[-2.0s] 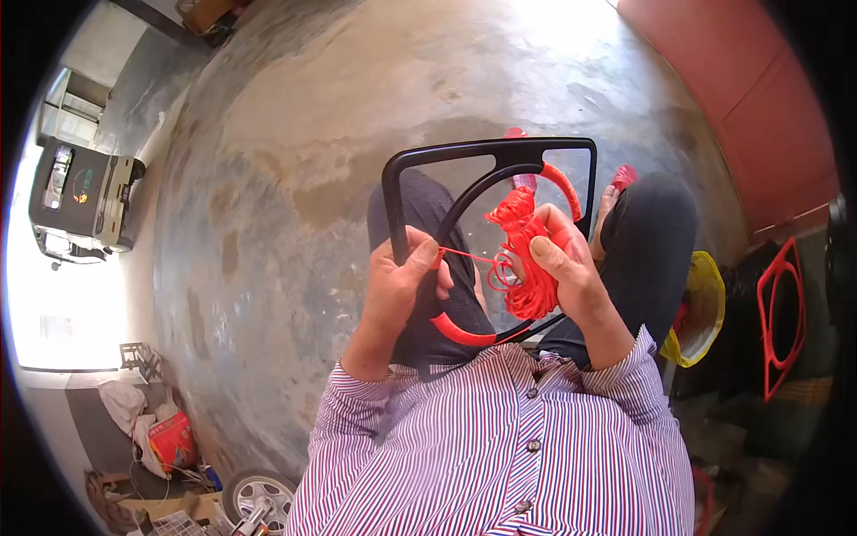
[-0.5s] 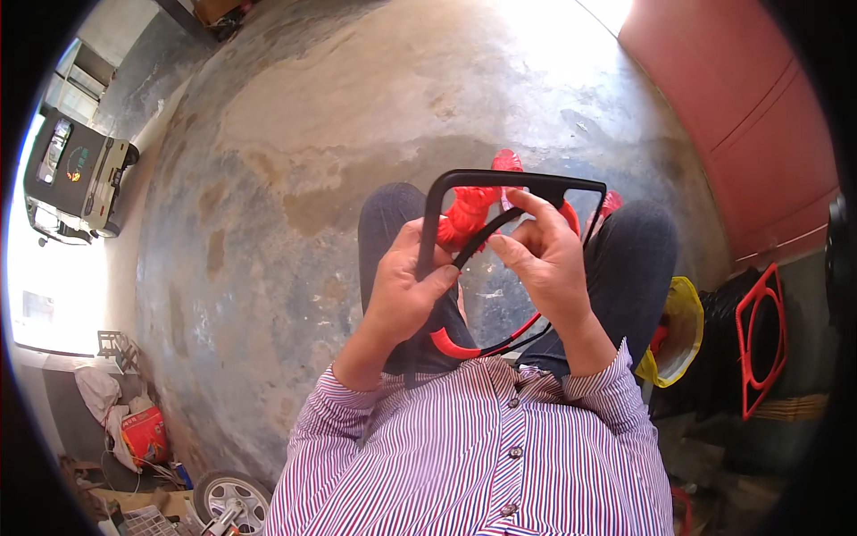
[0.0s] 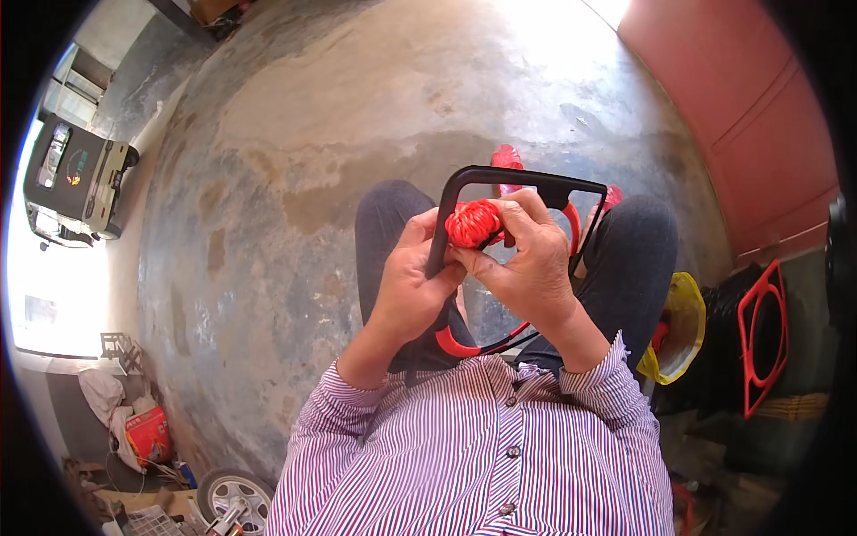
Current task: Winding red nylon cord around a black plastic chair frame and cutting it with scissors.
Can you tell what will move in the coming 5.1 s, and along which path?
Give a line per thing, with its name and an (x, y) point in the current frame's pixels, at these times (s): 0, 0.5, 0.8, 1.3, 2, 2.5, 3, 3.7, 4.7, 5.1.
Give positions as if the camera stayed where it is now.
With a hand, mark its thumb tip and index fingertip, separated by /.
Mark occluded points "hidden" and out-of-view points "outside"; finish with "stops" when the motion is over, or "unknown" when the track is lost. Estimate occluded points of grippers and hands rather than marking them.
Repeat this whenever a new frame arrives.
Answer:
black plastic chair frame with ring: (477, 249) (467, 221) (457, 220) (449, 223) (447, 227) (460, 225) (463, 225) (494, 244) (480, 262) (464, 218)
bundle of red nylon cord: (473, 224) (550, 246) (499, 291) (535, 270) (500, 277) (472, 313) (500, 283) (490, 233) (489, 233) (572, 241)
left hand: (469, 268)/(474, 251) (438, 260)/(437, 246) (436, 251)/(439, 247) (427, 248)/(430, 256) (427, 258)/(431, 261) (438, 261)/(441, 261) (440, 253)/(442, 261) (466, 278)/(467, 271) (481, 272)/(492, 252) (446, 250)/(444, 243)
right hand: (465, 251)/(482, 211) (588, 259)/(551, 211) (514, 291)/(493, 253) (581, 221)/(540, 220) (492, 261)/(483, 238) (460, 297)/(449, 293) (485, 284)/(488, 271) (481, 249)/(485, 218) (491, 261)/(506, 222) (621, 227)/(581, 182)

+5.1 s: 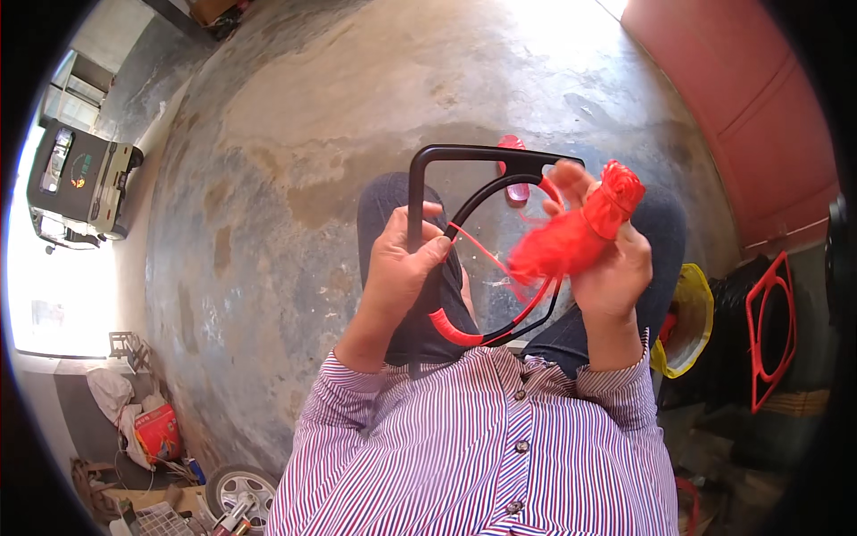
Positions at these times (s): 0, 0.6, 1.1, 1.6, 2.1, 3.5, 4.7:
black plastic chair frame with ring: (467, 208) (424, 202) (458, 207) (466, 216) (482, 225) (493, 243) (484, 219)
bundle of red nylon cord: (577, 230) (604, 295) (501, 273) (501, 289) (507, 279) (518, 205) (511, 282)
left hand: (449, 240)/(448, 234) (406, 232)/(409, 237) (439, 242)/(441, 242) (447, 241)/(452, 242) (459, 253)/(462, 257) (477, 257)/(484, 249) (462, 250)/(462, 253)
right hand: (626, 215)/(585, 170) (641, 247)/(584, 260) (485, 253)/(475, 232) (483, 293)/(479, 276) (490, 282)/(489, 274) (521, 231)/(533, 199) (506, 267)/(491, 243)

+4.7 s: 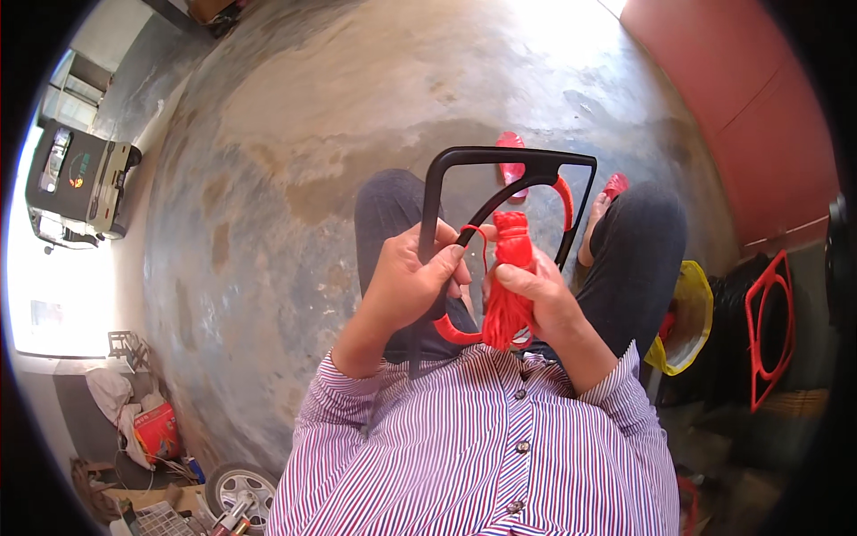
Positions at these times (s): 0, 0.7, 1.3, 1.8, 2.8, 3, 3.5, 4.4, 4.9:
black plastic chair frame with ring: (482, 214) (487, 217) (512, 234) (508, 228) (483, 207) (473, 202) (454, 200) (506, 232) (488, 241)
bundle of red nylon cord: (510, 279) (525, 284) (514, 248) (495, 210) (587, 228) (599, 251) (570, 284) (500, 221) (484, 211)
left hand: (460, 246)/(460, 249) (462, 242)/(463, 241) (478, 268)/(482, 260) (477, 258)/(474, 197) (464, 237)/(457, 205) (453, 233)/(449, 225) (435, 226)/(438, 232) (478, 260)/(481, 247) (478, 256)/(489, 228)
right hand: (504, 263)/(489, 240) (505, 293)/(504, 280) (516, 231)/(509, 212) (522, 231)/(509, 196) (608, 220)/(598, 173) (646, 228)/(592, 196) (602, 261)/(546, 273) (503, 239)/(501, 212) (518, 243)/(526, 203)

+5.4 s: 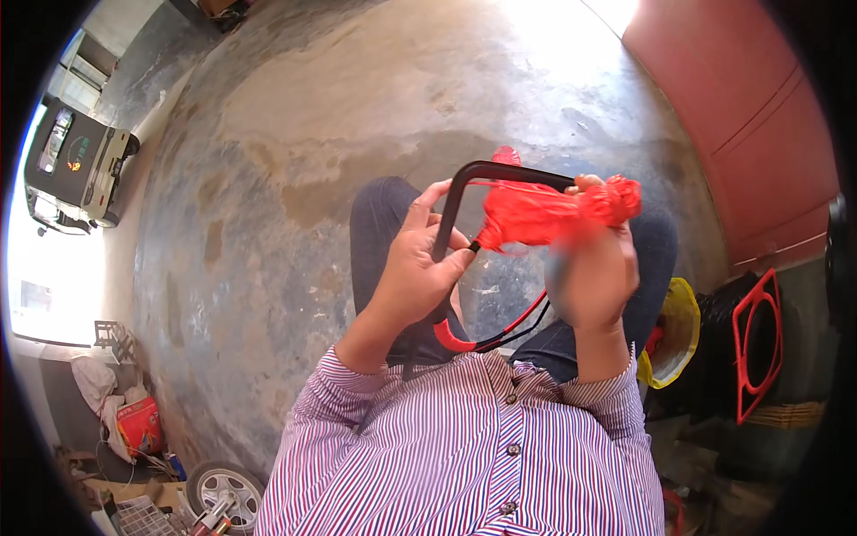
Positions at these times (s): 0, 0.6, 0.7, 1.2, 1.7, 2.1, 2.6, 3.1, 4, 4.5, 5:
black plastic chair frame with ring: (477, 245) (466, 219) (466, 219) (483, 229) (502, 241) (494, 233) (489, 246) (464, 217) (445, 216) (475, 232) (502, 231)
bundle of red nylon cord: (552, 212) (532, 294) (531, 285) (515, 257) (494, 220) (479, 213) (522, 214) (513, 289) (513, 248) (465, 220) (441, 228)
left hand: (467, 255)/(466, 248) (449, 241)/(449, 241) (449, 241)/(449, 243) (459, 254)/(458, 253) (473, 266)/(475, 252) (474, 259)/(481, 239) (477, 257)/(484, 242) (443, 238)/(446, 240) (396, 227)/(430, 254) (422, 263)/(464, 270) (395, 222)/(464, 264)
right hand: (612, 225)/(593, 179) (558, 267)/(518, 259) (548, 264)/(526, 257) (523, 246)/(520, 234) (510, 237)/(495, 218) (518, 247)/(531, 219) (529, 239)/(546, 204) (549, 275)/(515, 242) (498, 251)/(530, 232) (455, 228)/(478, 208) (492, 242)/(470, 202)

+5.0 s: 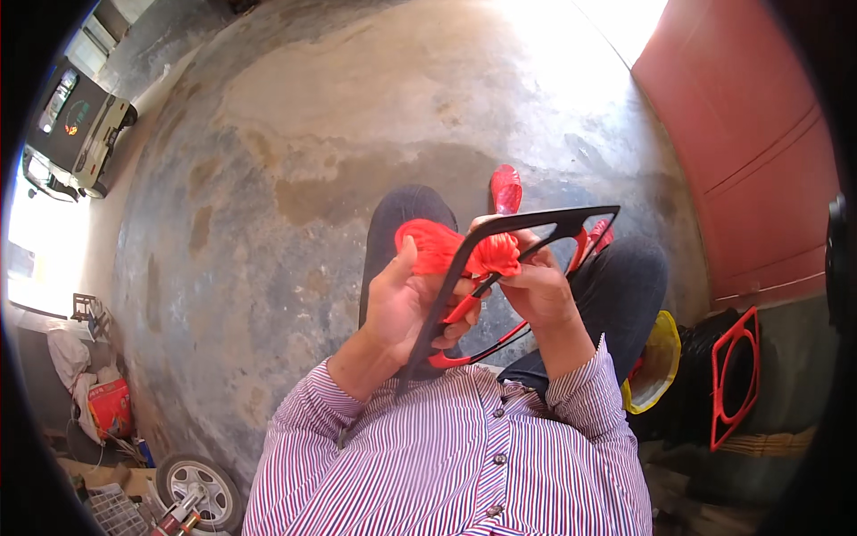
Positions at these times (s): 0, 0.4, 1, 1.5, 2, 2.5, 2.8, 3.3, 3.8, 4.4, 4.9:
black plastic chair frame with ring: (516, 260) (499, 236) (509, 226) (480, 228) (459, 224) (471, 234) (482, 234) (493, 242) (468, 228) (496, 244) (494, 242)
bundle of red nylon cord: (455, 249) (446, 257) (469, 254) (552, 290) (530, 281) (498, 279) (482, 270) (485, 265) (531, 278) (519, 276) (521, 284)
left hand: (409, 238)/(475, 287) (432, 255)/(460, 263) (434, 253)/(469, 258) (412, 243)/(453, 251) (421, 245)/(444, 263) (430, 259)/(461, 280) (450, 261)/(468, 260) (454, 265)/(470, 270) (435, 256)/(454, 256) (462, 264)/(477, 265) (463, 257)/(480, 266)
right hand: (505, 269)/(485, 227) (514, 263)/(505, 234) (511, 282)/(522, 237) (579, 254)/(552, 234) (564, 244)/(526, 244) (495, 249)/(501, 239) (476, 249)/(484, 236) (494, 250)/(491, 233) (552, 243)/(531, 239) (492, 270)/(509, 256) (491, 286)/(508, 270)

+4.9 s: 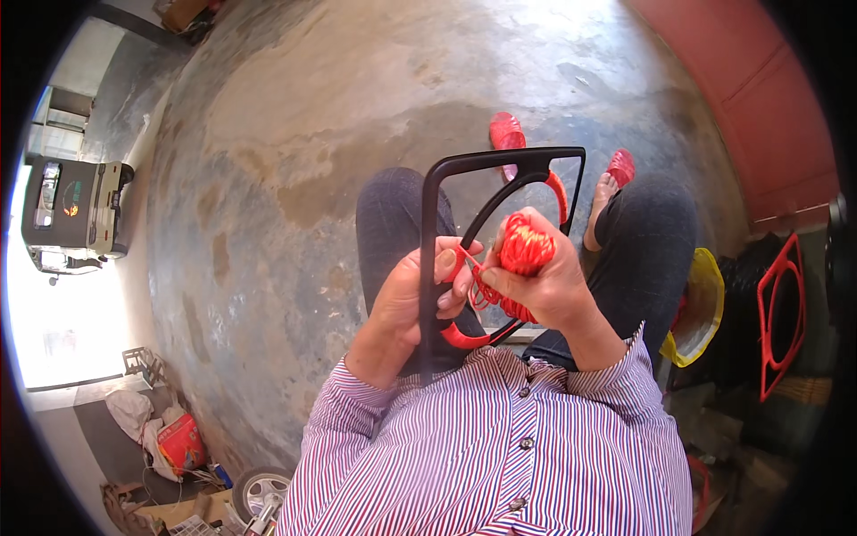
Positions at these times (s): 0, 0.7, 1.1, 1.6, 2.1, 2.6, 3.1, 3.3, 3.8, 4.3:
black plastic chair frame with ring: (481, 218) (473, 222) (500, 230) (515, 241) (521, 234) (498, 205) (490, 219) (467, 210) (438, 207) (458, 214)
bundle of red nylon cord: (518, 264) (510, 264) (513, 270) (488, 230) (467, 247) (448, 231) (495, 212) (545, 206) (507, 240) (504, 226)
left hand: (447, 244)/(471, 248) (434, 250)/(466, 276) (462, 272)/(487, 256) (473, 285)/(486, 266) (428, 251)/(482, 258) (446, 255)/(469, 268) (454, 245)/(479, 245) (422, 242)/(453, 232) (408, 242)/(426, 261) (422, 253)/(457, 271)
right hand: (483, 273)/(500, 250) (482, 262)/(496, 241) (493, 258)/(494, 239) (496, 247)/(502, 213) (536, 261)/(507, 192) (521, 244)/(519, 198) (550, 218)/(549, 177) (596, 204)/(580, 170) (515, 241)/(525, 206) (496, 238)/(519, 208)

